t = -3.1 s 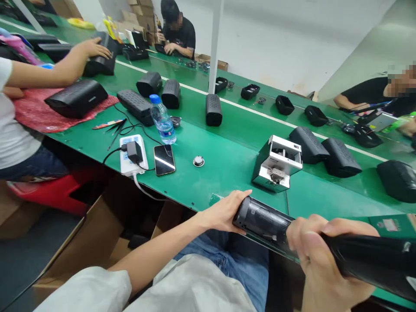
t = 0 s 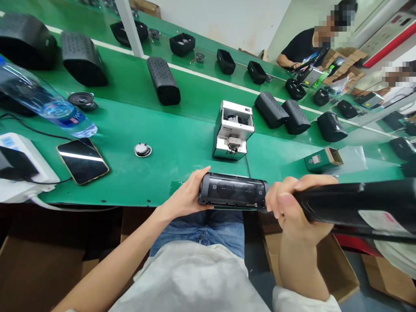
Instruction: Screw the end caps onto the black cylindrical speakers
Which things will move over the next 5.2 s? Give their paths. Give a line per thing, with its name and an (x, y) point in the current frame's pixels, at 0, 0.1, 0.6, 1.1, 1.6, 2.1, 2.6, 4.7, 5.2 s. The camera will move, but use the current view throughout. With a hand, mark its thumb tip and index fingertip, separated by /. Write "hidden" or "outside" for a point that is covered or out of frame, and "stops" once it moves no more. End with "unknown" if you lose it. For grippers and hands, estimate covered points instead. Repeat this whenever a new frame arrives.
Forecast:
black electric screwdriver: (348, 205) (360, 196) (300, 71) (316, 79) (318, 78) (292, 84) outside (312, 190) (304, 192)
black cylindrical speaker: (233, 192) (234, 192) (233, 192) (234, 191) (234, 192) (233, 193) (234, 190) (252, 56) (242, 93)
left hand: (211, 206)/(210, 167) (211, 206)/(210, 166) (210, 206)/(210, 165) (210, 205)/(209, 165) (210, 205)/(208, 163) (210, 205)/(208, 164) (211, 204)/(206, 163) (231, 81)/(216, 52) (232, 99)/(225, 85)
right hand: (283, 195)/(304, 192) (305, 200)/(323, 185) (266, 68)/(276, 77) (278, 70)/(286, 81) (280, 76)/(282, 81) (264, 83)/(272, 91) outside (326, 187)/(321, 181) unknown

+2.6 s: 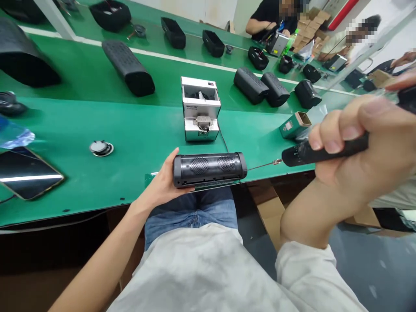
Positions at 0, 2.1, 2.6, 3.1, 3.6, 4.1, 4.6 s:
black electric screwdriver: (358, 139) (282, 153) (276, 157) (270, 160) (265, 163) (319, 194) hidden
black cylindrical speaker: (209, 169) (199, 6) (205, 65) (211, 73) stops
black cylindrical speaker: (128, 68) (128, 68) (128, 68) (108, 58) (68, 40) (212, 155) (206, 171)
left hand: (192, 188)/(178, 150) (185, 54)/(158, 18) (197, 78)/(185, 62) unknown
right hand: (351, 90)/(370, 95) (292, 146)/(288, 143) unknown

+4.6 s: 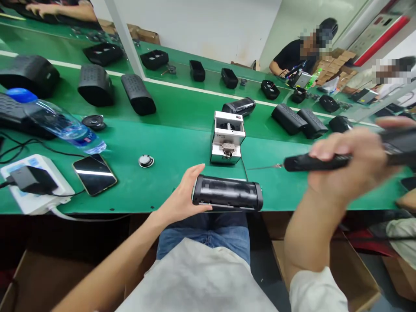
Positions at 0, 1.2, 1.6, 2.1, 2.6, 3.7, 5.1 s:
black electric screwdriver: hidden (227, 119) (209, 113) (205, 128) (252, 100) (266, 109) (244, 137)
black cylindrical speaker: (228, 193) (224, 190) (219, 193) (217, 193) (225, 190) (227, 190) (225, 193)
left hand: (210, 206)/(208, 166) (213, 212)/(205, 169) (215, 214)/(207, 173) (217, 218)/(209, 176) (213, 209)/(207, 172) (213, 210)/(207, 171) (216, 217)/(208, 176)

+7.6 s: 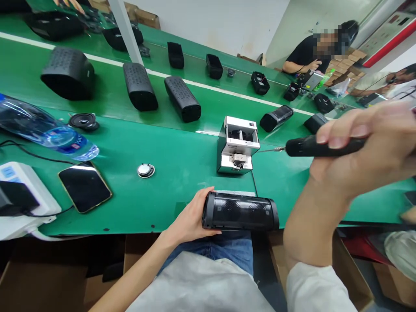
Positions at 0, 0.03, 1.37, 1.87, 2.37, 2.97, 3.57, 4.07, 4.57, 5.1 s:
black electric screwdriver: (357, 140) (358, 140) (354, 166) (319, 172) (296, 176) (319, 105) (324, 115) (339, 126) (322, 111) (346, 128)
black cylindrical speaker: (240, 212) (240, 212) (238, 211) (230, 211) (241, 214) stops
left hand: (219, 232)/(215, 189) (219, 232)/(215, 189) (220, 229)/(215, 188) (226, 243)/(219, 192) (225, 238)/(217, 191) (221, 232)/(216, 189) stops

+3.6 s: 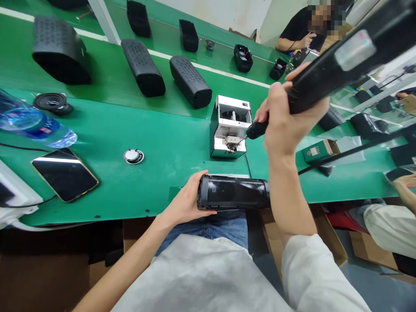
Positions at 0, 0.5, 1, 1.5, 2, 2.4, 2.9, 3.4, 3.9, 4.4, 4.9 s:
black electric screwdriver: (325, 76) (340, 88) (321, 77) (346, 92) (328, 81) (297, 73) (324, 105) (328, 134) (332, 156) (333, 145) (332, 71)
right hand: (279, 67)/(290, 79) (302, 69)/(303, 87) (275, 68)/(284, 72) (323, 64)/(326, 73) (286, 77)/(297, 76) (258, 77)/(270, 74) (292, 96)/(307, 90) unknown

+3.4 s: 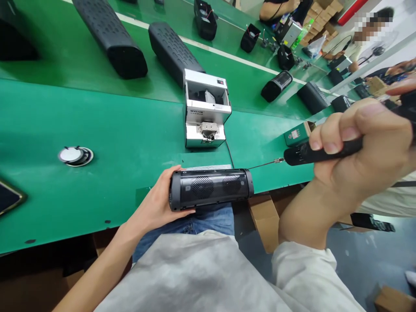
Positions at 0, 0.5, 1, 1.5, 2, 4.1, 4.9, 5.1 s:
black electric screwdriver: (313, 113) (315, 141) (316, 127) (325, 6) (302, 16) hidden (331, 12) (326, 3)

